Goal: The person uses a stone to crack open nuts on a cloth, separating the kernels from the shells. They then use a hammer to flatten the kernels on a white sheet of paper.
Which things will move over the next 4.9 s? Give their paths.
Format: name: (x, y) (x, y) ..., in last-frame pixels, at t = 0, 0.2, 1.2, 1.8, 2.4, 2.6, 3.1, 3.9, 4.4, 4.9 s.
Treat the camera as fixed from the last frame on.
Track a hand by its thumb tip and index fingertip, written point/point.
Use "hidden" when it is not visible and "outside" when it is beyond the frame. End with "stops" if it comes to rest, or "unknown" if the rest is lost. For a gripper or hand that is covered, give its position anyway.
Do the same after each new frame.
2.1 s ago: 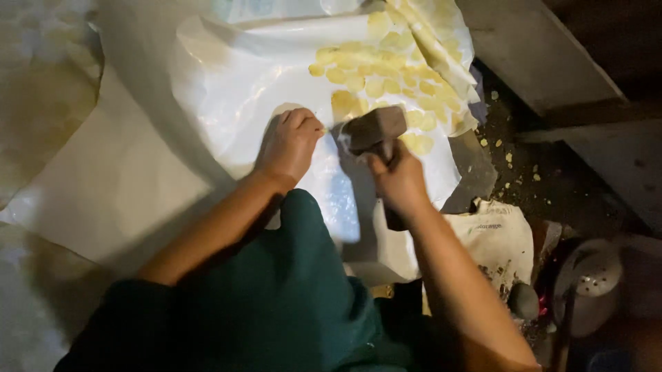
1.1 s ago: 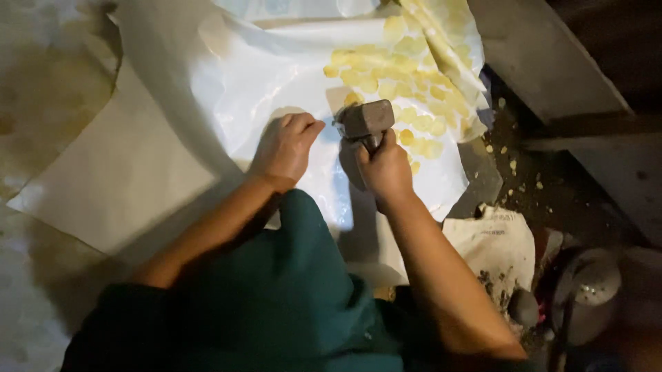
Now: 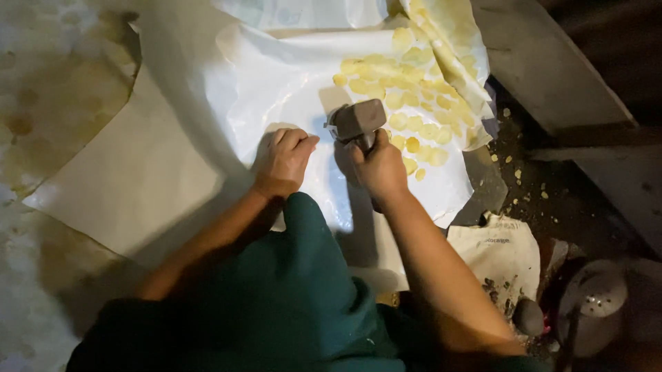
hammer with wooden handle: (365, 138) (386, 136) (398, 123) (397, 161) (393, 180) stops
round grey stone: (529, 316) (529, 316) (529, 316) (529, 316) (529, 316) (529, 316) (529, 316) (529, 316) (545, 327) (507, 327)
handful of dark roasted nuts: hidden hidden (488, 295) (488, 295) (488, 295) (488, 295) (488, 295) (492, 287) (486, 283) (501, 307)
left hand: (315, 146)/(316, 141) (320, 141)/(317, 137) (320, 141)/(322, 113) (293, 131)/(303, 122) (226, 160)/(245, 143) (224, 201)/(245, 181) (352, 189)/(341, 174) (491, 325)/(502, 320) (497, 321)/(491, 314) (506, 310)/(506, 305)
right hand: (354, 148)/(372, 143) (371, 142)/(382, 142) (379, 140)/(390, 129) (385, 173)/(396, 179) outside/(617, 353) outside outside (503, 334)/(508, 331) (545, 334)/(555, 324) (504, 334)/(518, 324)

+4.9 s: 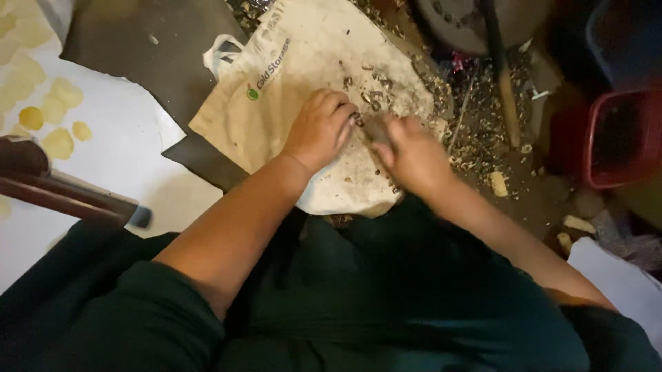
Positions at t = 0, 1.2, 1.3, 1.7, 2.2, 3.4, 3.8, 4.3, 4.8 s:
round grey stone: (379, 131) (382, 106) (381, 112) (366, 124) (377, 108) (372, 127) (357, 120) (370, 125) (373, 108)
handful of dark roasted nuts: (355, 119) (351, 114) (351, 113) (342, 118) (346, 115) (341, 112) (331, 113) (344, 116) (333, 108)
left hand: (355, 120)/(355, 112) (354, 119)/(348, 109) (353, 121)/(348, 111) (347, 130)/(345, 104) (347, 119)/(344, 114) (351, 125)/(350, 117) (334, 123)/(334, 105) (352, 121)/(347, 113) (335, 114)/(335, 101)
right hand: (374, 145)/(382, 117) (377, 123)/(389, 98) (372, 136)/(373, 102) (364, 143)/(370, 112) (371, 129)/(383, 109) (374, 151)/(369, 115) (362, 143)/(358, 104) (372, 148)/(373, 114) (368, 125)/(380, 97)

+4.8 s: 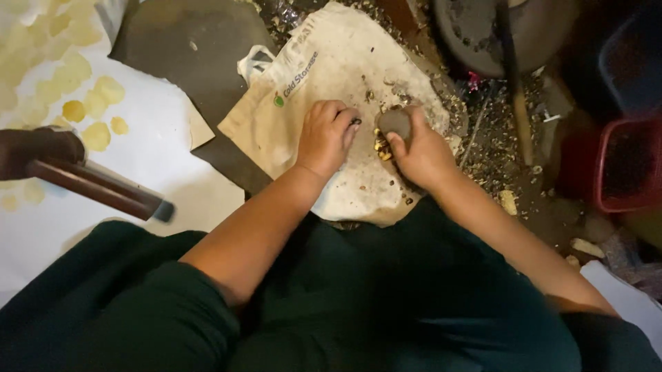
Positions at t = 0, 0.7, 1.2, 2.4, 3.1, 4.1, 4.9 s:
round grey stone: (394, 124) (388, 122) (395, 129) (383, 125) (387, 115) (392, 123) (377, 122)
left hand: (357, 127)/(357, 115) (353, 129)/(358, 117) (369, 135)/(366, 127) (352, 128)/(357, 115) (360, 132)/(356, 111) (367, 128)/(362, 121) (350, 122)/(350, 117)
right hand: (389, 140)/(402, 114) (384, 135)/(397, 106) (391, 145)/(404, 118) (379, 140)/(395, 111) (383, 129)/(395, 96) (388, 146)/(400, 116) (379, 143)/(377, 110)

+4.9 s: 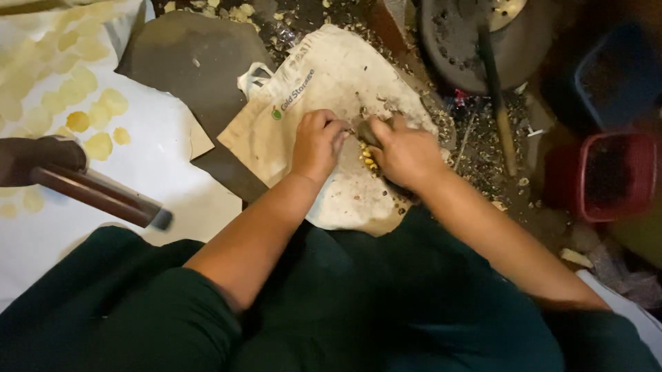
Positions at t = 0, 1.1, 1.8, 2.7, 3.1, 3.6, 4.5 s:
round grey stone: (371, 133) (373, 121) (364, 136) (363, 126) (353, 119) (355, 116) (357, 111)
left hand: (346, 133)/(346, 129) (354, 141)/(347, 121) (341, 126)/(341, 121) (344, 133)/(343, 112) (317, 156)/(324, 147) (320, 150)/(328, 147) (337, 144)/(326, 111)
right hand: (373, 154)/(372, 123) (370, 135)/(380, 102) (366, 158)/(368, 127) (364, 145)/(370, 119) (352, 137)/(358, 101) (354, 132)/(358, 105) (359, 127)/(369, 102)

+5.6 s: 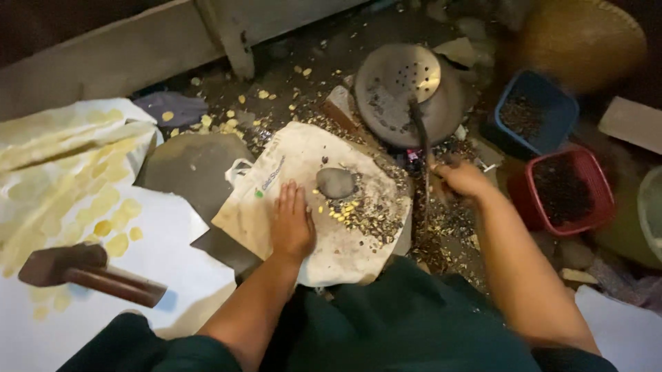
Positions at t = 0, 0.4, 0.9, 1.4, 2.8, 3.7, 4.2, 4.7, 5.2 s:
round grey stone: (336, 183) (336, 183) (336, 183) (336, 183) (336, 183) (336, 183) (336, 183) (336, 183) (368, 182)
perforated metal ladle with long handle: (419, 124) (467, 120) (446, 120) (429, 138) stops
left hand: (310, 210)/(302, 188) (310, 210)/(304, 188) (310, 210)/(304, 187) (309, 211)/(305, 188) (308, 211)/(304, 189) (309, 209)/(305, 186) (308, 210)/(302, 188) (336, 225)/(340, 218) (349, 229)/(350, 226)
right hand: (427, 165)/(441, 168) (478, 170)/(486, 169) (464, 182)/(468, 160) (459, 176)/(455, 169) (435, 214)/(434, 220) (434, 207)/(437, 214) (441, 190)/(441, 189) (363, 217)/(370, 212) (362, 190)/(365, 165)

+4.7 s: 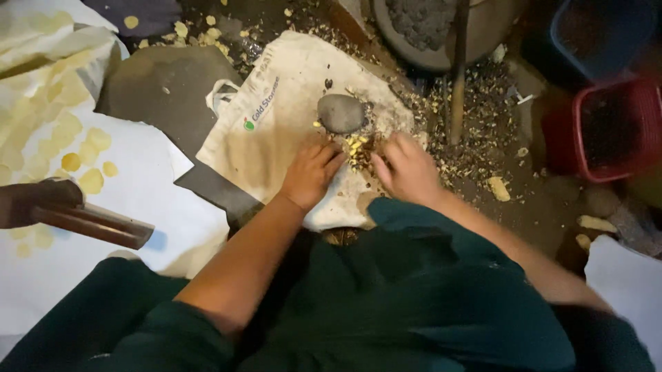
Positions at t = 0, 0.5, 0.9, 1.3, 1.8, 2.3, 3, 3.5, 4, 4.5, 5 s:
round grey stone: (340, 113) (382, 113) (394, 117) stops
handful of yellow nut kernels: (355, 145) (355, 145) (355, 145) (355, 145) (355, 145) (355, 145) (355, 145) (355, 145) (352, 139) (350, 133) (314, 152)
left hand: (341, 164)/(346, 156) (356, 169)/(357, 166) (355, 166)/(352, 164) (338, 141)/(335, 136) (325, 139)/(309, 140) (313, 147)/(308, 142) (314, 137)/(316, 143) (319, 148)/(321, 139) (323, 129)/(324, 121) (330, 122)/(335, 131) (313, 132)/(326, 142)
right hand: (373, 157)/(381, 151) (374, 124)/(380, 91) (371, 174)/(372, 165) (373, 172)/(377, 168) (362, 141)/(362, 142) (359, 148)/(361, 144) (336, 144)/(334, 141) (353, 145)/(353, 139) (333, 159)/(328, 152) (344, 145)/(340, 133) (342, 174)/(340, 158)

